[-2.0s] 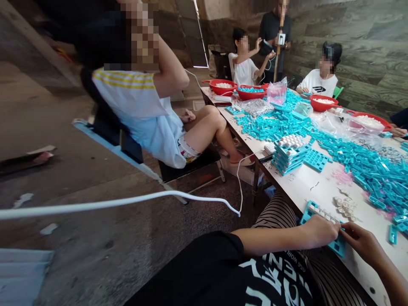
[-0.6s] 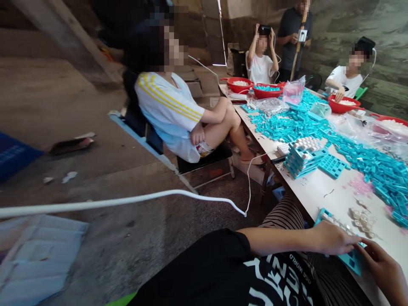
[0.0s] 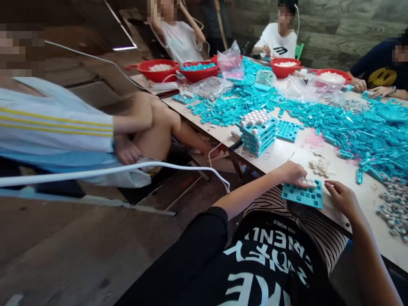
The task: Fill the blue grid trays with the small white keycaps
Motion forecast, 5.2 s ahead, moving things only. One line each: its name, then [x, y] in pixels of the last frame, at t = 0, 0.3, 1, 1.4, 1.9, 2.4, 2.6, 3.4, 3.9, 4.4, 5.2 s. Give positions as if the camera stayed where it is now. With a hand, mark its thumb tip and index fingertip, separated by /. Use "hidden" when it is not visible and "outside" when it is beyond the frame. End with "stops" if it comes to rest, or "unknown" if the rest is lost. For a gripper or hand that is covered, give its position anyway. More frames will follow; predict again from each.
blue grid tray partly filled with white keycaps: [303, 192] [311, 192] [288, 233] [291, 227] [307, 194] [304, 190] stops
left hand: [309, 188]/[299, 179] [313, 190]/[307, 179] [296, 248]/[284, 229] [298, 237]/[294, 219] [303, 198]/[305, 190] [315, 192]/[313, 200] [317, 194]/[310, 204] [310, 203]/[316, 198] [310, 194]/[314, 191] [310, 185]/[312, 183] [315, 195]/[313, 192]
right hand: [324, 184]/[323, 183] [319, 186]/[316, 189] [292, 231]/[294, 234] [298, 226]/[298, 225] [319, 186]/[332, 184] [318, 196]/[326, 179] [312, 201]/[319, 181] [323, 188]/[322, 186] [319, 188]/[317, 188] stops

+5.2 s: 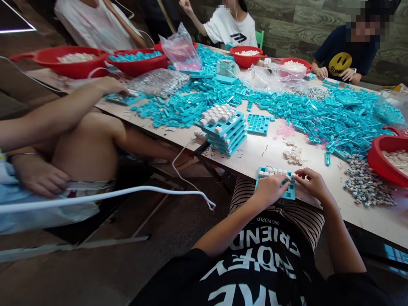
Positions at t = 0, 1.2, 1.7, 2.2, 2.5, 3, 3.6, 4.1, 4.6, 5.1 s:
blue grid tray partly filled with white keycaps: [276, 183] [276, 183] [276, 183] [276, 183] [276, 183] [272, 185] [263, 173] [258, 165] [268, 171] [276, 174]
left hand: [290, 182]/[289, 180] [292, 183]/[294, 176] [294, 186]/[295, 175] [289, 183]/[292, 175] [291, 183]/[291, 176] [291, 183]/[293, 176] [262, 168]/[249, 165] [260, 160]/[246, 159] [268, 165]/[257, 165] [276, 169]/[265, 170]
right hand: [295, 176]/[295, 174] [294, 180]/[293, 177] [293, 179]/[295, 180] [294, 178]/[298, 179] [292, 179]/[297, 180] [292, 178]/[296, 179] [288, 158]/[290, 148] [284, 145]/[285, 140] [291, 159]/[292, 159] [298, 169]/[297, 167]

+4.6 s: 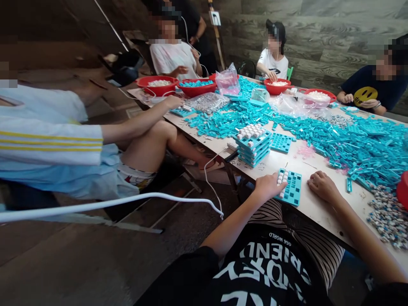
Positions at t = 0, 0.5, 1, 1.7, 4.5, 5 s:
left hand: [287, 183]/[276, 180] [295, 187]/[283, 187] [290, 185]/[278, 185] [291, 185]/[277, 186] [288, 205]/[287, 207] [289, 204]/[287, 207]
right hand: [309, 180]/[310, 180] [315, 191]/[314, 189] [315, 186]/[315, 185] [316, 182]/[313, 177] unknown

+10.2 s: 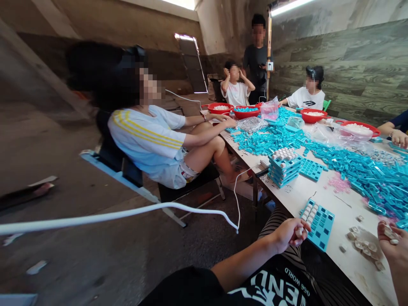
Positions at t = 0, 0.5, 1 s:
left hand: [301, 227]/[308, 230] [309, 222]/[308, 230] [310, 220]/[302, 232]

